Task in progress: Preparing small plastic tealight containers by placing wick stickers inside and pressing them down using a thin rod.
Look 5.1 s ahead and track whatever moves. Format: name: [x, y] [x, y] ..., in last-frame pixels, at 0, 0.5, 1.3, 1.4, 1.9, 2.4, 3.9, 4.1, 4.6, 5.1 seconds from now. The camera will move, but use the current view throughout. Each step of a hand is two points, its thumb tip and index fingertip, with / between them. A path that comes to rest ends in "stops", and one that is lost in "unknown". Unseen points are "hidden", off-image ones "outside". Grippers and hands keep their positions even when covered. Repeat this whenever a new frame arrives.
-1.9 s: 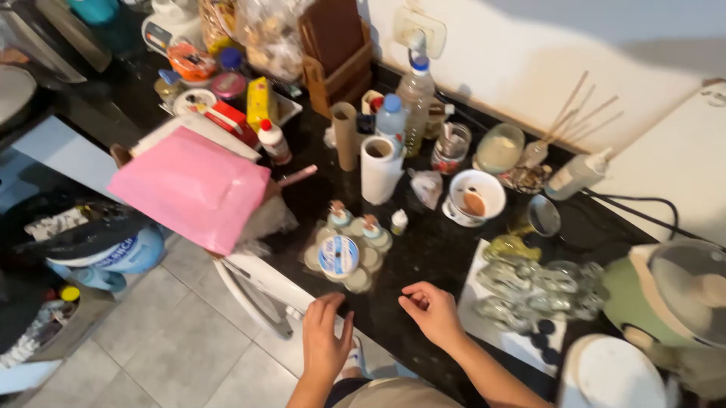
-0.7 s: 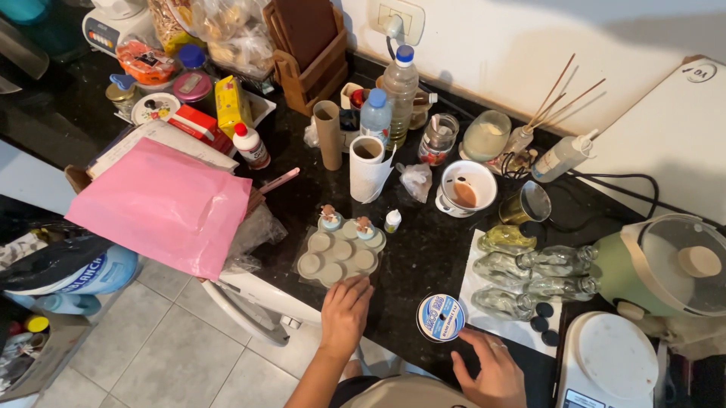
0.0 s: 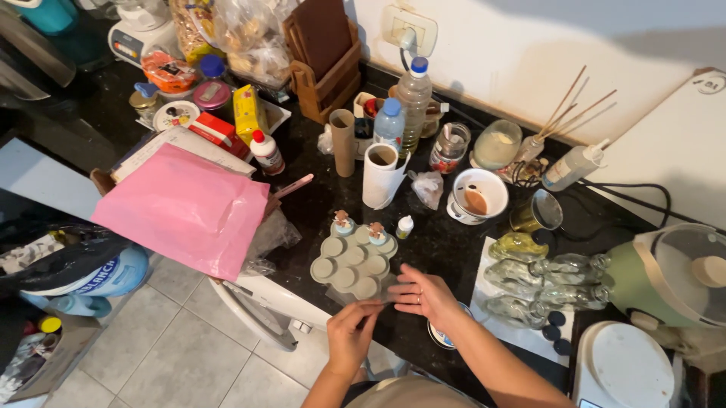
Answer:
small clear plastic bag: [365, 290] [393, 295] [427, 258] [423, 245] [420, 253] [423, 261] [450, 289] [460, 289] [450, 273] [440, 242]
left hand: [379, 309]/[381, 310] [364, 313]/[358, 312] [426, 313]/[423, 304] [399, 290]/[402, 278] [380, 270]/[378, 260] [369, 265]/[367, 263] [467, 310]/[469, 303] [445, 299]/[449, 287] [415, 299]/[426, 272] [401, 261]/[395, 256]
right hand: [401, 267]/[396, 279] [425, 282]/[430, 285] [473, 245]/[480, 239] [478, 245]/[492, 241] [485, 253]/[492, 246] [475, 266]/[479, 257] [474, 266]/[481, 262] [505, 401]/[541, 247] [520, 272]/[508, 258] [504, 245]/[513, 235]

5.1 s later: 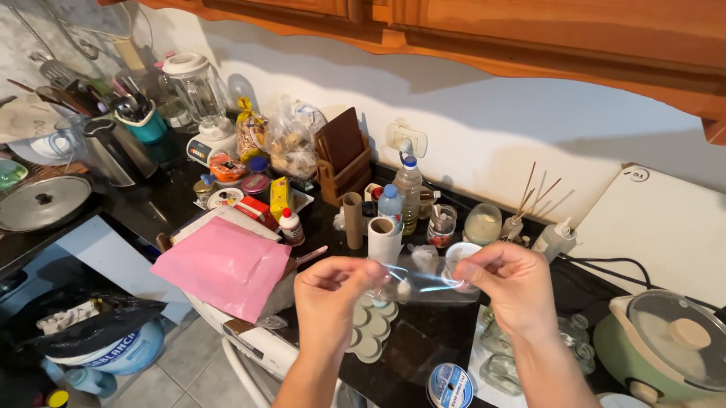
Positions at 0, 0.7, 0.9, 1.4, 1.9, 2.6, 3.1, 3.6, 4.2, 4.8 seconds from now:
small clear plastic bag: [422, 283] [436, 342] [444, 371] [439, 361] [438, 360] [436, 350] [437, 358] [424, 336] [417, 313] [408, 313]
thin dark rod: hidden hidden hidden hidden outside [520, 319] [457, 304] [424, 298] [408, 290] [437, 297]
left hand: [378, 268]/[375, 266] [433, 332]/[436, 320] [440, 354]/[441, 350] [437, 339]/[445, 332] [435, 334]/[445, 329] [437, 328]/[441, 316] [431, 332]/[442, 328] [409, 324]/[416, 316] [385, 325]/[395, 314] [387, 329]/[388, 325]
right hand: [458, 270]/[464, 263] [452, 341]/[448, 337] [454, 381]/[458, 348] outside outside [598, 318]/[583, 320] [474, 289]/[465, 285] [435, 281]/[427, 277] [425, 262]/[414, 258] [443, 260]/[437, 266]

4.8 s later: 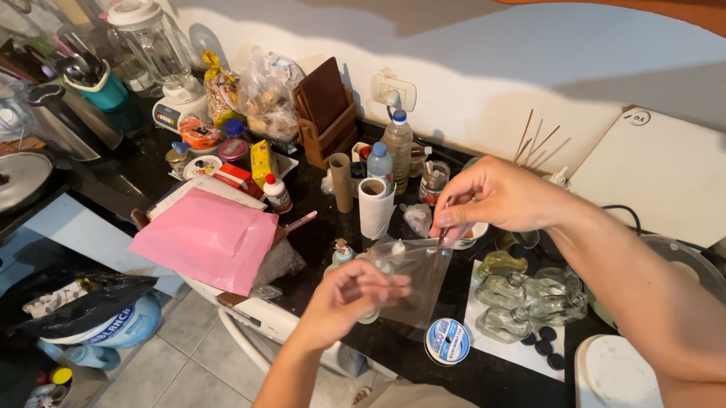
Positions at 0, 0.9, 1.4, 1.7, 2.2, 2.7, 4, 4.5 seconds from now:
small clear plastic bag: [406, 279] [405, 281] [407, 281] [413, 293] [403, 297] [405, 280] [350, 320] [332, 320]
thin dark rod: [436, 261] [402, 267] [409, 276] [414, 282] [422, 293] hidden hidden [452, 281]
left hand: [385, 296]/[385, 292] [395, 269]/[392, 248] [383, 295]/[390, 279] [401, 325]/[393, 328] [380, 306]/[389, 304] [390, 298]/[391, 295] [333, 321]/[334, 325] [317, 319]/[315, 324]
right hand: [440, 222]/[434, 229] [410, 249]/[406, 251] [407, 262]/[407, 264] [412, 269]/[410, 271] [416, 271]/[415, 275] [398, 258]/[402, 255] [442, 259]/[437, 261] [370, 276]/[385, 258]

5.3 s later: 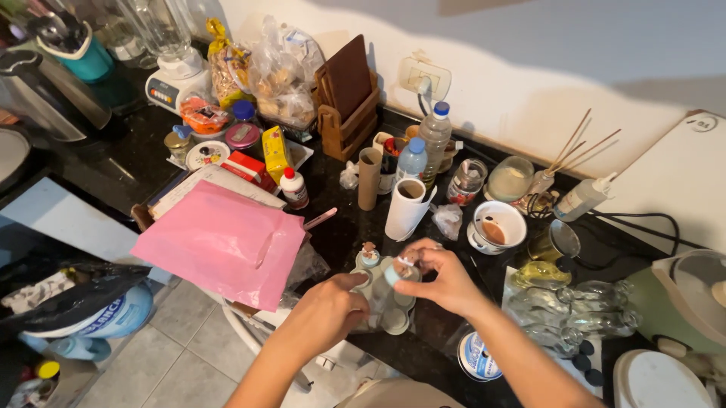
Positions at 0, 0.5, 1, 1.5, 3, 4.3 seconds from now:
small clear plastic bag: [374, 308] [395, 297] [400, 288] [395, 292] [379, 295] [386, 308]
light blue tealight with bear figure: [402, 270] [405, 264] [417, 259] [412, 266] [418, 275] [413, 302]
left hand: [360, 315]/[362, 320] [381, 294]/[378, 305] [385, 286]/[381, 283] [384, 280]/[399, 270] [352, 312]/[374, 273] [380, 284]/[379, 278]
right hand: [396, 286]/[398, 271] [396, 280]/[394, 268] [400, 273]/[409, 259] [401, 288]/[401, 265] [410, 291]/[396, 258] [415, 314]/[387, 283]

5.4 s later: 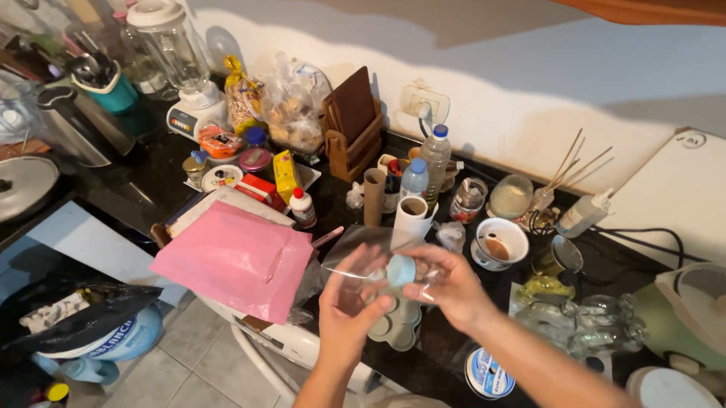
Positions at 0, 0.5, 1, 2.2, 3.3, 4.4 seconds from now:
small clear plastic bag: [374, 266] [381, 272] [392, 297] [393, 320] [399, 328] [389, 295]
light blue tealight with bear figure: [403, 271] [403, 279] [398, 294] [406, 301] [395, 333] [389, 301]
left hand: [392, 302]/[364, 246] [399, 301]/[373, 262] [418, 319]/[395, 249] [386, 297]/[384, 297] [398, 293]/[395, 299] [405, 317]/[386, 286]
right hand: [404, 291]/[401, 256] [406, 298]/[402, 265] [406, 304]/[392, 289] [410, 317]/[396, 296] [406, 347]/[391, 330] [401, 309]/[384, 294]

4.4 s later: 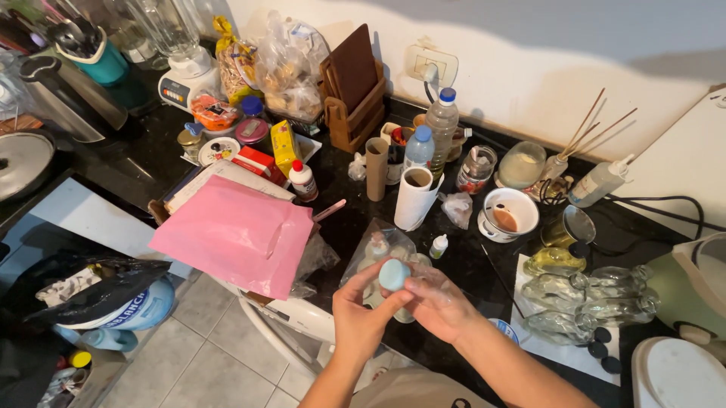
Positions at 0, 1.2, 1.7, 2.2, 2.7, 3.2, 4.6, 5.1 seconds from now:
small clear plastic bag: [395, 270] [404, 277] [404, 279] [401, 281] [401, 281] [394, 278] [396, 294] [395, 285]
light blue tealight with bear figure: [395, 275] [398, 280] [401, 281] [399, 281] [397, 279] [401, 273] [400, 294] [397, 287]
left hand: [412, 293]/[392, 260] [412, 285]/[412, 265] [408, 287]/[405, 265] [410, 292]/[401, 268] [416, 301]/[391, 250] [411, 288]/[394, 260] [390, 294]/[390, 293] [388, 282]/[394, 274]
right hand: [408, 283]/[390, 267] [408, 284]/[399, 282] [412, 276]/[395, 282] [408, 281]/[400, 287] [404, 276]/[398, 280] [405, 277]/[403, 272] [407, 299]/[410, 286] [405, 302]/[414, 283]

